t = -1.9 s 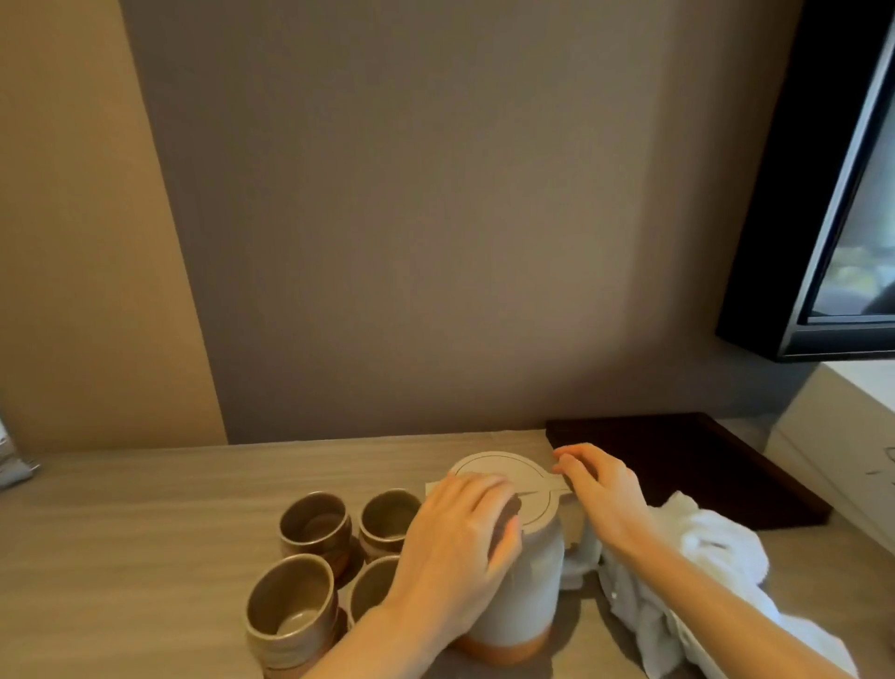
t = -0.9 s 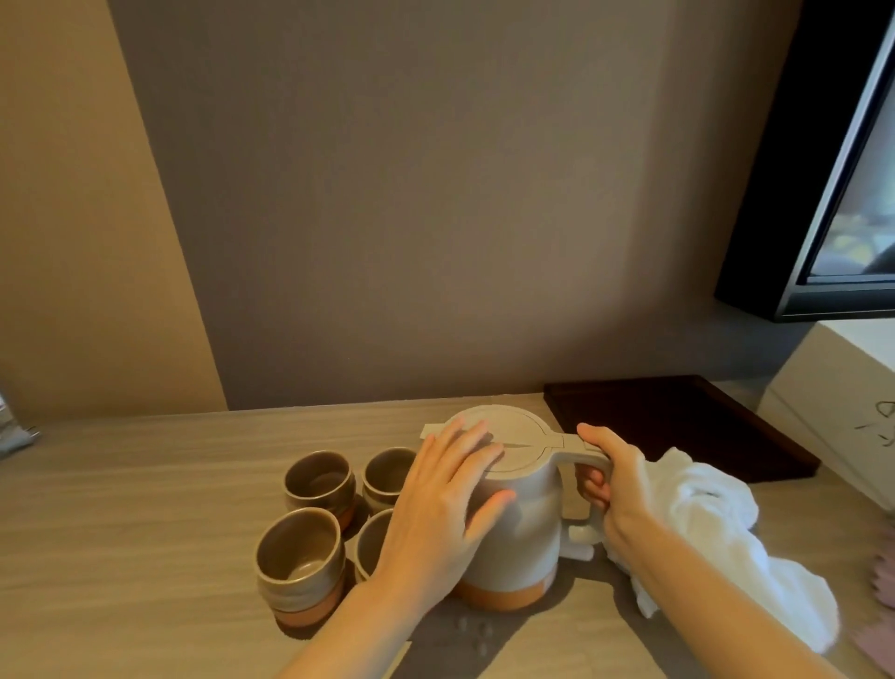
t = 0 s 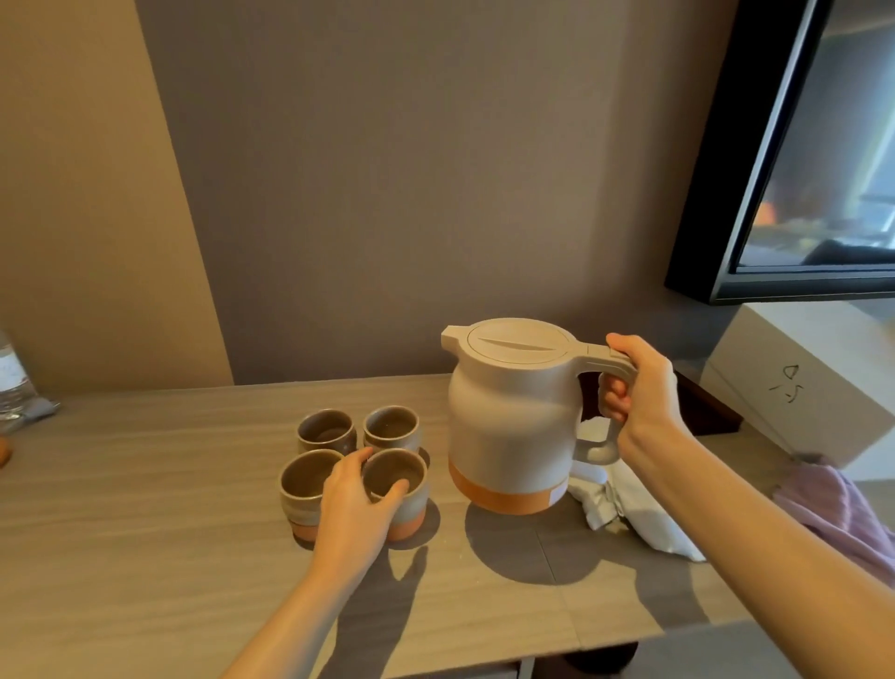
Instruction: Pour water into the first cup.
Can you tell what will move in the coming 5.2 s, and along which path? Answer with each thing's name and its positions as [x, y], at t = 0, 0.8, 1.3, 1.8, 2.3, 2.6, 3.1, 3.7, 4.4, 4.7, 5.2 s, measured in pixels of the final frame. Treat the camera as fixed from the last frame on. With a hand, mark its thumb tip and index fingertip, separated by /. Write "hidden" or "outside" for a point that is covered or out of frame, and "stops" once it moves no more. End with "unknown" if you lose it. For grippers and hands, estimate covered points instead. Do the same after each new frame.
beige kettle with orange base: [513, 417] [507, 447] [508, 444] [493, 462] [477, 484] [481, 491] [486, 496] [494, 501] [504, 499] stops
ceramic cup with orange base: [399, 493] [394, 489] [393, 472] [357, 451] [347, 453] [350, 459] [354, 469] [366, 479] [374, 492] [378, 496] [379, 499]
left hand: [409, 483]/[382, 450] [436, 493]/[371, 466] [434, 476]/[362, 445] [399, 483]/[349, 417] [384, 496]/[352, 417] [387, 503]/[356, 423] [393, 509]/[358, 431] [404, 515]/[368, 435] [416, 518]/[374, 452] [416, 523]/[371, 456] [419, 521]/[363, 461]
right hand: [610, 336]/[607, 364] [596, 363]/[598, 392] [595, 358]/[599, 386] [571, 357]/[573, 392] [539, 370]/[546, 408] [527, 375]/[536, 406] [518, 374]/[529, 406] [522, 381]/[533, 411] [523, 378]/[530, 405] stops

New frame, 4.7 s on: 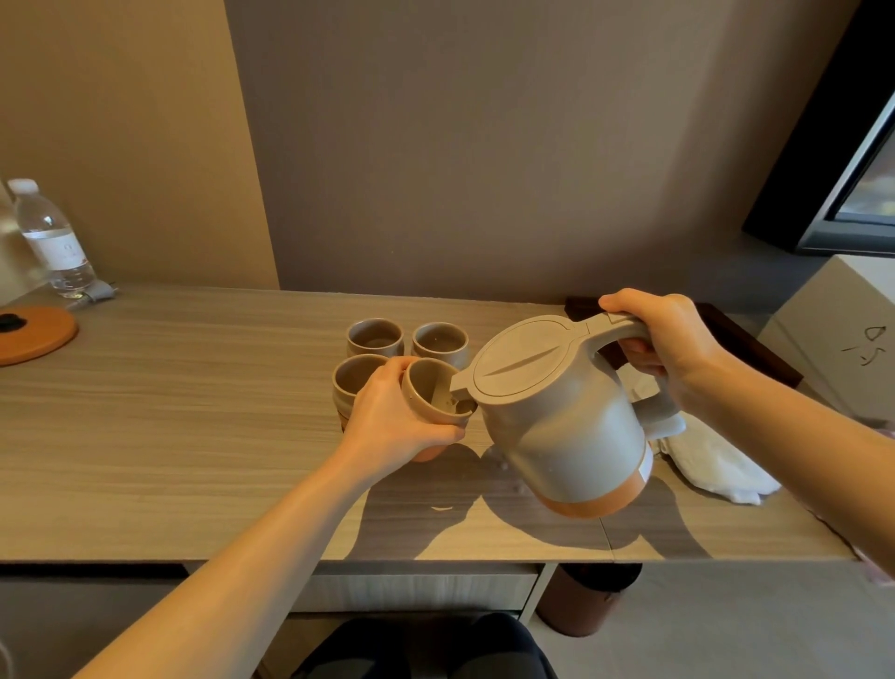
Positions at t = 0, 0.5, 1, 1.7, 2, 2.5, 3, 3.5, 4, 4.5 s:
ceramic cup with orange base: [434, 399] [434, 401] [436, 402] [442, 408] [443, 410] [444, 408] [447, 399] [454, 377] [471, 381] [474, 373]
left hand: [472, 428]/[430, 361] [473, 427]/[421, 365] [477, 422]/[420, 366] [483, 431]/[429, 373] [483, 436]/[430, 377] [482, 436]/[434, 377] [483, 432]/[435, 374] [486, 408]/[430, 359] [487, 409]/[429, 369] [483, 402]/[419, 366]
right hand: [601, 296]/[607, 327] [601, 289]/[606, 320] [599, 284]/[614, 317] [595, 286]/[609, 319] [596, 287]/[610, 323] [592, 288]/[602, 323] [594, 290]/[607, 327] [616, 300]/[619, 333] [650, 321]/[650, 352] [652, 328]/[657, 355]

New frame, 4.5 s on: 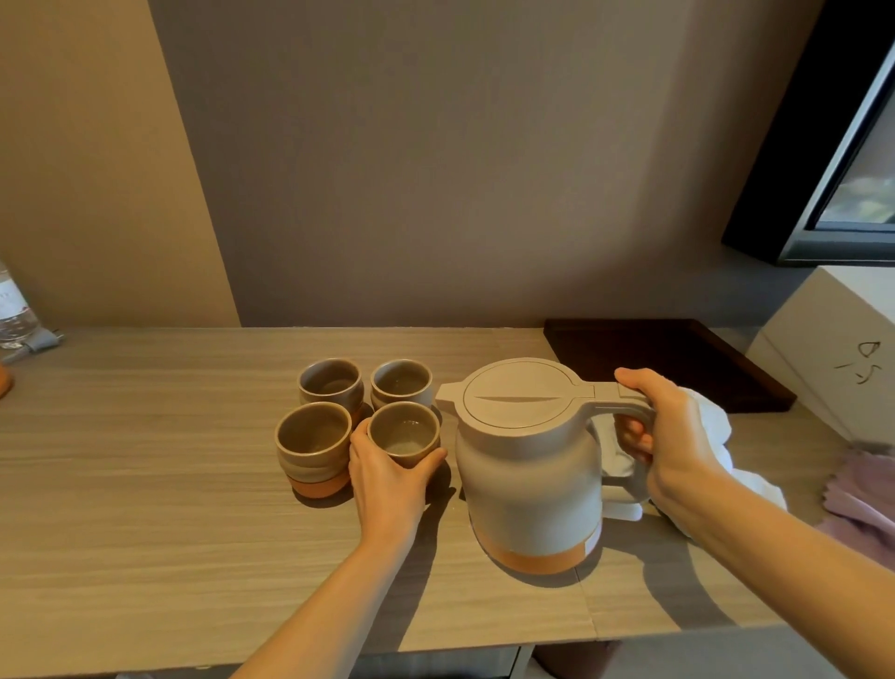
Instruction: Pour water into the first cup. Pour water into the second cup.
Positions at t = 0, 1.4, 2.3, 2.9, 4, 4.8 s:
beige kettle with orange base: [529, 468] [507, 490] [513, 479] [529, 502] [527, 513] [521, 518]
ceramic cup with orange base: [406, 444] [338, 467] stops
ceramic cup with orange base: [315, 449] [319, 444] [340, 440] [370, 458] [372, 479] [370, 491]
left hand: [446, 451]/[374, 413] [359, 458]/[302, 420] [379, 494]/[340, 401] [413, 516]/[379, 411] [414, 535]/[375, 436] [415, 542]/[368, 448]
right hand: [621, 368]/[627, 401] [594, 380]/[596, 437] [593, 330]/[606, 382] [575, 345]/[581, 395] [549, 357]/[555, 405] [541, 368]/[554, 417]

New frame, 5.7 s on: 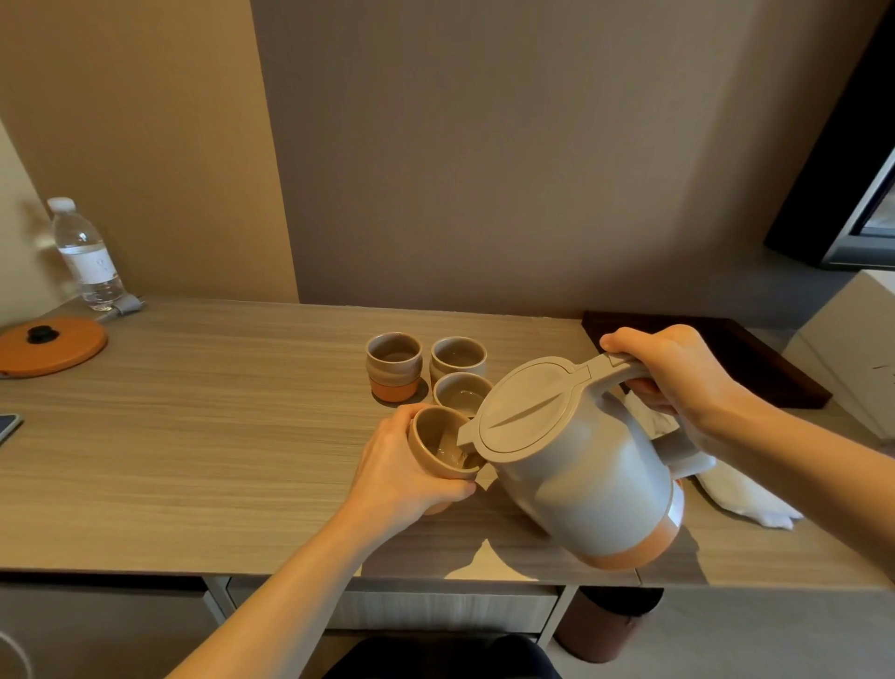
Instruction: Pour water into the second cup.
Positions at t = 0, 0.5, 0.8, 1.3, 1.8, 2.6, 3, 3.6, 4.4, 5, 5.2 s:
beige kettle with orange base: [579, 463] [578, 462] [577, 464] [571, 461] [570, 460] [567, 461] [573, 464] [570, 465] [573, 466] [605, 475] [605, 475]
ceramic cup with orange base: [441, 448] [440, 453] [438, 455] [437, 459] [437, 463] [437, 465] [439, 465] [438, 468] [439, 468] [464, 463] [462, 459]
left hand: [481, 488]/[442, 410] [482, 491]/[441, 415] [480, 492]/[438, 415] [478, 496]/[436, 420] [478, 499]/[434, 423] [478, 502]/[431, 426] [481, 501]/[435, 427] [481, 503]/[433, 428] [483, 501]/[430, 426] [512, 497]/[455, 421] [510, 491]/[454, 418]
right hand: [600, 339]/[610, 383] [595, 337]/[613, 385] [591, 337]/[618, 383] [586, 335]/[613, 381] [582, 336]/[614, 380] [578, 336]/[604, 381] [587, 337]/[599, 390] [582, 339]/[612, 389] [589, 337]/[615, 393] [672, 352]/[678, 403] [680, 353]/[675, 398]

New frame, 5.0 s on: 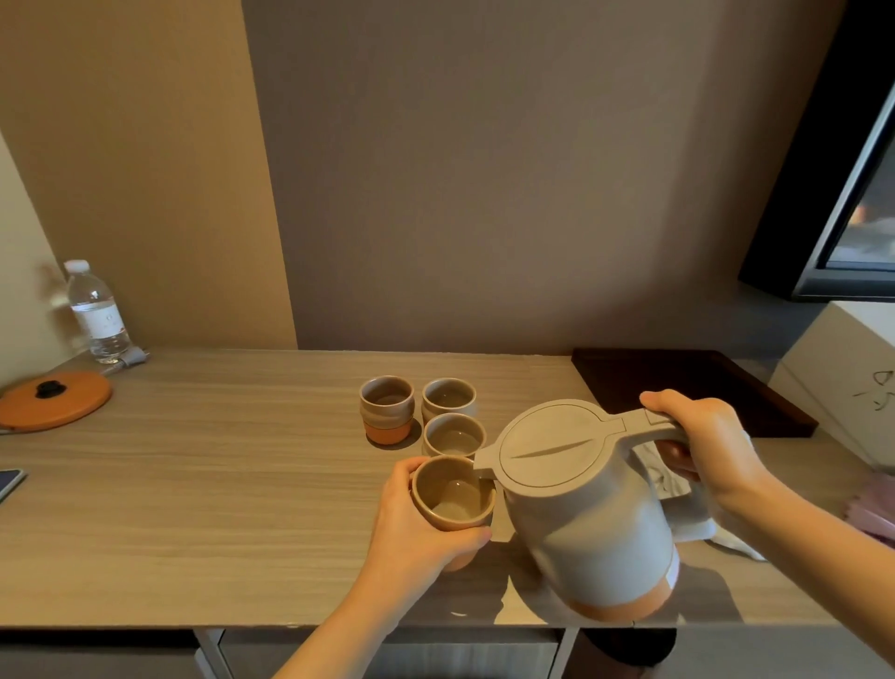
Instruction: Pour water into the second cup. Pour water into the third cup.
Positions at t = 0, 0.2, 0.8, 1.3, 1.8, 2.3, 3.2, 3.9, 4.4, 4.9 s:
beige kettle with orange base: [585, 511] [586, 511] [575, 478] [564, 460] [564, 458] [564, 454] [566, 452] [557, 483] [557, 517] [557, 518]
ceramic cup with orange base: [453, 504] [454, 500] [383, 456] [387, 443] stops
ceramic cup with orange base: [449, 398] [449, 398] [449, 398] [449, 398] [449, 398] [449, 398] [458, 378] [407, 390] [400, 506] [413, 494]
left hand: [499, 537]/[442, 463] [496, 531]/[441, 459] [420, 471]/[363, 423] [420, 456]/[364, 419] [418, 460]/[359, 410] [470, 404]/[436, 360] [482, 387]/[440, 354] [442, 389]/[386, 345] [440, 525]/[393, 460] [455, 536]/[412, 452]
right hand: [640, 390]/[647, 439] [648, 391]/[646, 434] [652, 380]/[643, 412] [644, 369]/[635, 401] [644, 375]/[641, 402] [639, 377]/[635, 403] [643, 376]/[643, 401] [638, 393]/[638, 424] [631, 406]/[647, 451] [605, 398]/[611, 445]

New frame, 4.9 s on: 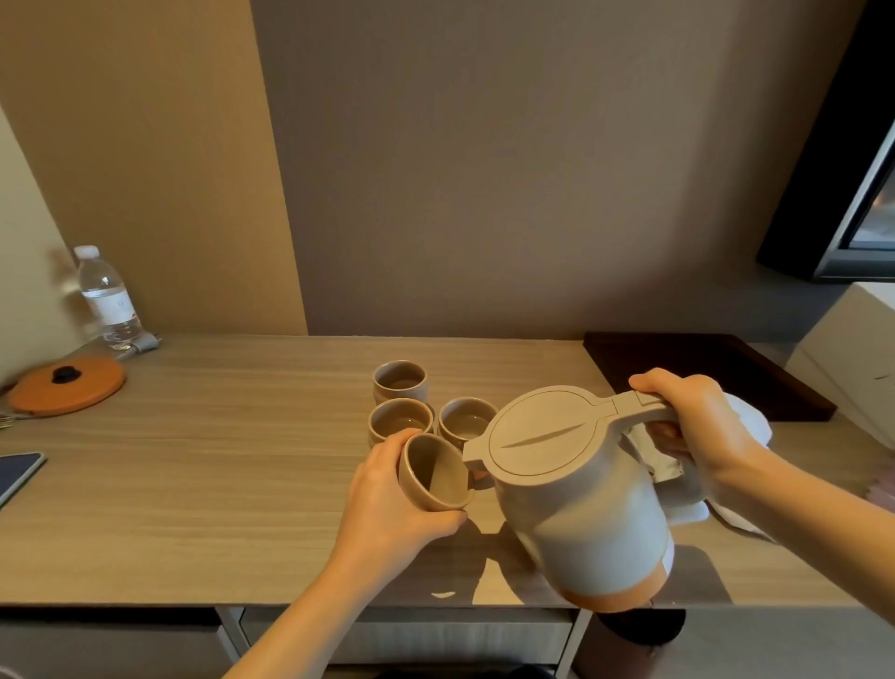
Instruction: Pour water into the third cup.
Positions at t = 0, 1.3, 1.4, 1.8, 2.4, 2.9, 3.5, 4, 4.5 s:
beige kettle with orange base: [578, 498] [544, 491] [543, 491] [539, 490] stops
ceramic cup with orange base: [431, 476] [408, 480] [407, 480] [405, 484] [401, 488] [402, 489] stops
left hand: [473, 517]/[429, 434] [449, 519]/[406, 435] [448, 520]/[405, 437] [447, 528]/[406, 443] [446, 531]/[403, 448] stops
right hand: [627, 379]/[634, 426] [553, 363]/[585, 408] [550, 362]/[583, 406] [537, 364]/[565, 402] [532, 364]/[558, 403] [530, 364]/[556, 404] stops

